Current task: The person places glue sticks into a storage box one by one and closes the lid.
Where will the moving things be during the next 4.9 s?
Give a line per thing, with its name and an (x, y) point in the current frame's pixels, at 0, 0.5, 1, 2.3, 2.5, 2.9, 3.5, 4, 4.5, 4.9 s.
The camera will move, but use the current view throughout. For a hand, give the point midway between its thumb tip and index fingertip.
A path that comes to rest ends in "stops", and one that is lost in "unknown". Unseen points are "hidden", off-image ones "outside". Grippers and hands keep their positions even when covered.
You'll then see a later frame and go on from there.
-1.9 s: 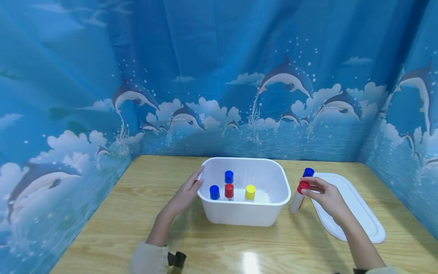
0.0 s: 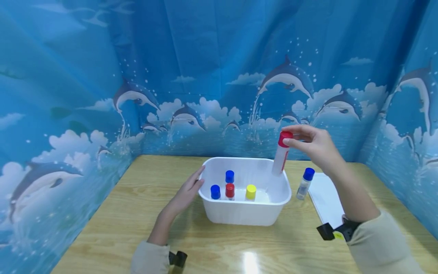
red-capped glue stick: (282, 152) (263, 157) (253, 168) (247, 186) stops
right hand: (284, 134) (262, 141) (251, 155) (246, 173) (246, 175) (245, 176) (245, 177) (265, 160) (306, 153) (310, 166)

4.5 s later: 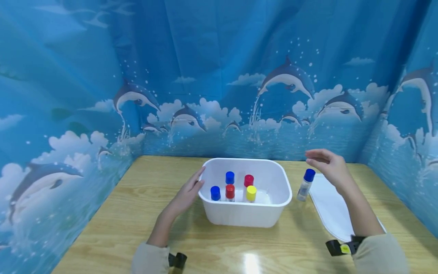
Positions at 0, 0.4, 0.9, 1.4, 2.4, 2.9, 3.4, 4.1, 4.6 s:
blue-capped glue stick: (306, 185) (306, 185) (306, 185) (307, 179) (299, 154) (283, 154) (271, 164) (266, 177) (264, 181)
right hand: (307, 154) (310, 167) (310, 170) (312, 162) (304, 134) (285, 134) (272, 146) (266, 162) (264, 168)

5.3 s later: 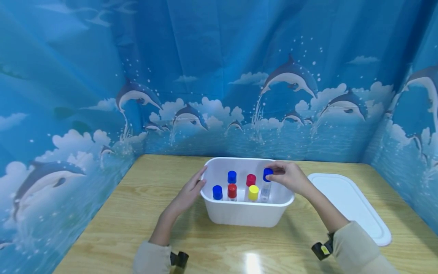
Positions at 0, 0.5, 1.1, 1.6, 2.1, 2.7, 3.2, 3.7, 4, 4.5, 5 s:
right hand: (265, 173) (265, 175) (265, 176) (266, 175) (273, 167) (334, 173) (374, 194) (377, 210) (376, 217) (373, 217) (374, 213)

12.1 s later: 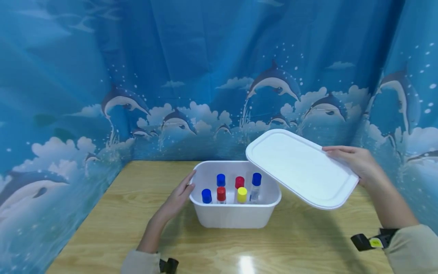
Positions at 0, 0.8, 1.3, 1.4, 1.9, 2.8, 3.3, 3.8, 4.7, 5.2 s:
white storage box lid: (302, 168) (275, 172) (265, 176) (264, 176) (259, 176) (253, 174) (238, 169) (235, 174) (235, 180) (236, 181)
left hand: (194, 176) (194, 176) (191, 172) (191, 169) (201, 158) (204, 164) (193, 167) (193, 170) (195, 179) (196, 179)
right hand: (324, 149) (293, 148) (283, 150) (282, 150) (275, 149) (271, 148) (278, 156) (276, 166) (273, 172) (272, 173)

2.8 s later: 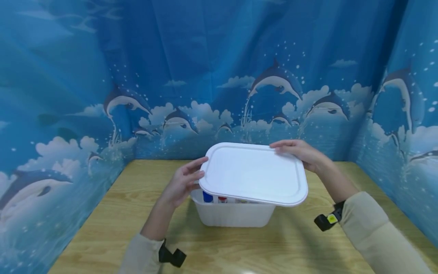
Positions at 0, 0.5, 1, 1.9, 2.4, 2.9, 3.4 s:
white storage box lid: (254, 174) (239, 168) (236, 173) (236, 179) (237, 180) (237, 180) hidden
left hand: (205, 163) (194, 166) (194, 169) (196, 178) stops
right hand: (272, 148) (279, 155) (277, 165) (274, 171) stops

